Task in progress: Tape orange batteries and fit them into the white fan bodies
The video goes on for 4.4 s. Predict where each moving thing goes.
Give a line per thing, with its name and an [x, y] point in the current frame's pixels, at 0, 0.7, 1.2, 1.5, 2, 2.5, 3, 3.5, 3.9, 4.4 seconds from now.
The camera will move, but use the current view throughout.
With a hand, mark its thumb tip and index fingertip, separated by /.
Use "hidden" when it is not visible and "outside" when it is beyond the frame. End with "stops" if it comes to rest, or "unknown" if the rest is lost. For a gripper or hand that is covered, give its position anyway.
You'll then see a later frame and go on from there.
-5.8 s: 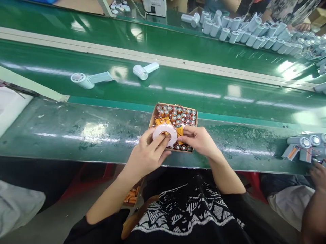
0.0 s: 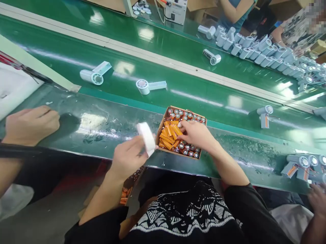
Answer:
white tape roll: [147, 138] [172, 137] [195, 137] [194, 154] [124, 132] [124, 132] [124, 132] [124, 132] [124, 132] [131, 130]
orange battery: [179, 127] [193, 136] [221, 131] [274, 129] [249, 145] [260, 142] [215, 103] [209, 109] hidden hidden
white fan body: [149, 86] [149, 86] [149, 86] [149, 86] [149, 86] [190, 98] [198, 104] [203, 106] [206, 104] [208, 102]
left hand: [147, 145]/[149, 141] [165, 143]/[174, 139] [192, 144]/[196, 138] [189, 156]/[195, 154] [140, 113]/[139, 107] [182, 98]/[184, 102] [195, 104]/[194, 103] unknown
right hand: [178, 137]/[179, 130] [182, 145]/[185, 138] [208, 134]/[211, 124] [247, 128]/[251, 122] [241, 145]/[245, 140] [251, 141]/[249, 134] [209, 105]/[211, 100] [204, 111]/[203, 107] [201, 111]/[201, 108] [206, 110]/[206, 111]

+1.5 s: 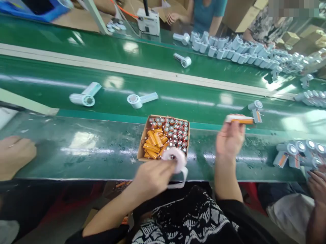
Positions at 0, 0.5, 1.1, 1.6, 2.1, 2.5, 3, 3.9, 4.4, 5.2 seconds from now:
white tape roll: [174, 159] [99, 151] [99, 151] [99, 151] [99, 151] [99, 151] [104, 148] [116, 141] [134, 146] [154, 151]
orange battery: [241, 121] [226, 139] [229, 134] [190, 104] [187, 110] hidden hidden [218, 113] stops
white fan body: [141, 100] [141, 100] [171, 103] [178, 107] [182, 108] [184, 106] [187, 104] [185, 114] stops
left hand: [170, 162]/[176, 159] [115, 128]/[114, 122] [162, 104]/[165, 108] [176, 107]/[175, 107] unknown
right hand: [220, 124]/[224, 117] [223, 140]/[228, 134] [230, 136]/[229, 128] [188, 107]/[189, 101] [186, 112]/[185, 109] [183, 113]/[184, 111] [188, 111]/[189, 112] [150, 208]/[160, 200] [154, 142]/[156, 133] [160, 154]/[159, 138]

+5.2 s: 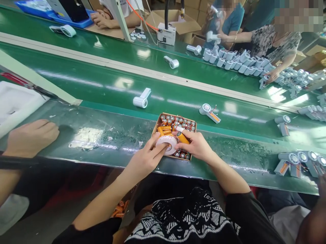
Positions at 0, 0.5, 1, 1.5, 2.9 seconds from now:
white tape roll: [167, 144] [171, 143] [175, 149] hidden [112, 140]
orange battery: [182, 138] [185, 139] [209, 136] [228, 148] [222, 145]
left hand: [159, 152]/[168, 148] [171, 149]/[174, 144] [180, 158]/[179, 153] [136, 126]/[134, 119] unknown
right hand: [171, 148]/[172, 134] [181, 140]/[181, 135] [211, 133]/[214, 126] [230, 147]/[233, 143] [224, 145]/[226, 141]

